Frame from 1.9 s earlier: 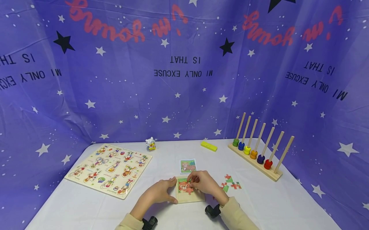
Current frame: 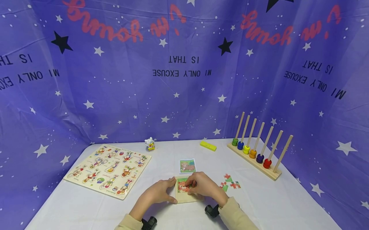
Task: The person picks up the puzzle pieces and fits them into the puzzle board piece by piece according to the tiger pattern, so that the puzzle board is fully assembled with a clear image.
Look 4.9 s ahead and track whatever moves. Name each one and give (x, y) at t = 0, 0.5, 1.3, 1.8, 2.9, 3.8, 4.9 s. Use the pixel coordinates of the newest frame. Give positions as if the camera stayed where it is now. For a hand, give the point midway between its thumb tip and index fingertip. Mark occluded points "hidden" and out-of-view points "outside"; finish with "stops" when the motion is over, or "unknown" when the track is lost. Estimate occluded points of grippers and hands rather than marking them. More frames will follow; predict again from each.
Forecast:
orange and teal puzzle piece: (235, 185) (235, 185) hidden hidden (235, 185) (231, 184) (207, 186)
right hand: (185, 190) (186, 190) (195, 179) (209, 177) (235, 186) (232, 185) (206, 184)

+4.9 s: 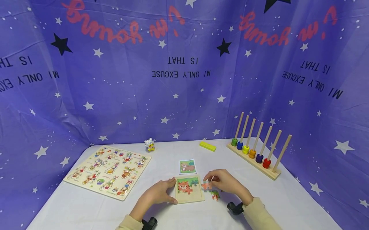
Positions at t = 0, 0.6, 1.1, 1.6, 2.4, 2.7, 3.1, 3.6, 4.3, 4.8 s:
orange and teal puzzle piece: (206, 187) (196, 187) stops
right hand: (206, 184) (196, 185) (196, 185) (195, 185) (194, 189) (194, 188) (197, 183) (204, 184) (212, 197) (216, 195)

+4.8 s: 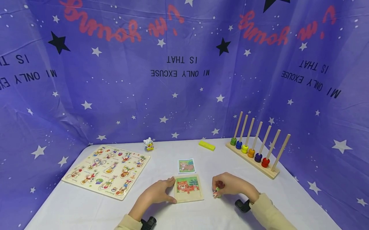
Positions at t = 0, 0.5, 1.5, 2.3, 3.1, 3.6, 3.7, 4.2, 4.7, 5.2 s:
light green tiger paw puzzle piece: (216, 192) (213, 188) (199, 188) (186, 193) (182, 195) stops
right hand: (215, 194) (212, 188) (197, 187) (183, 191) (179, 193) (180, 194) (180, 194) (181, 193) stops

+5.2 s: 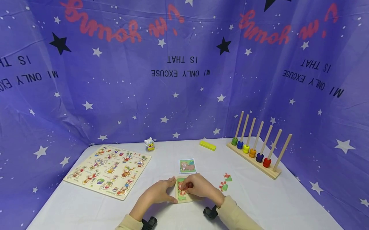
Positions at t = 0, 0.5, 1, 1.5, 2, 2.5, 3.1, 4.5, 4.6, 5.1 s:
right hand: (183, 192) (182, 192) (182, 192) (182, 193) (183, 194) (188, 193) (206, 187) (221, 190) stops

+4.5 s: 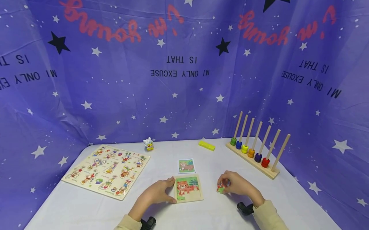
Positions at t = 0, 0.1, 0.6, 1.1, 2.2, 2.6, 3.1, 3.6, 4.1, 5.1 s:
green and orange edge puzzle piece: (221, 189) (221, 189) (218, 189) (212, 186) (190, 194) stops
right hand: (220, 190) (220, 190) (218, 188) (212, 186) (189, 192) (187, 193) (187, 193) (188, 194) (188, 196) (205, 181)

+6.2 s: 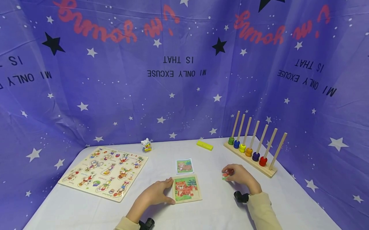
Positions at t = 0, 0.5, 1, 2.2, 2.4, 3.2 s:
green and orange corner puzzle piece: (225, 176) (226, 176) (224, 177) (201, 184) (198, 188) (195, 193)
right hand: (224, 178) (224, 178) (223, 175) (200, 182) (197, 186) (193, 191)

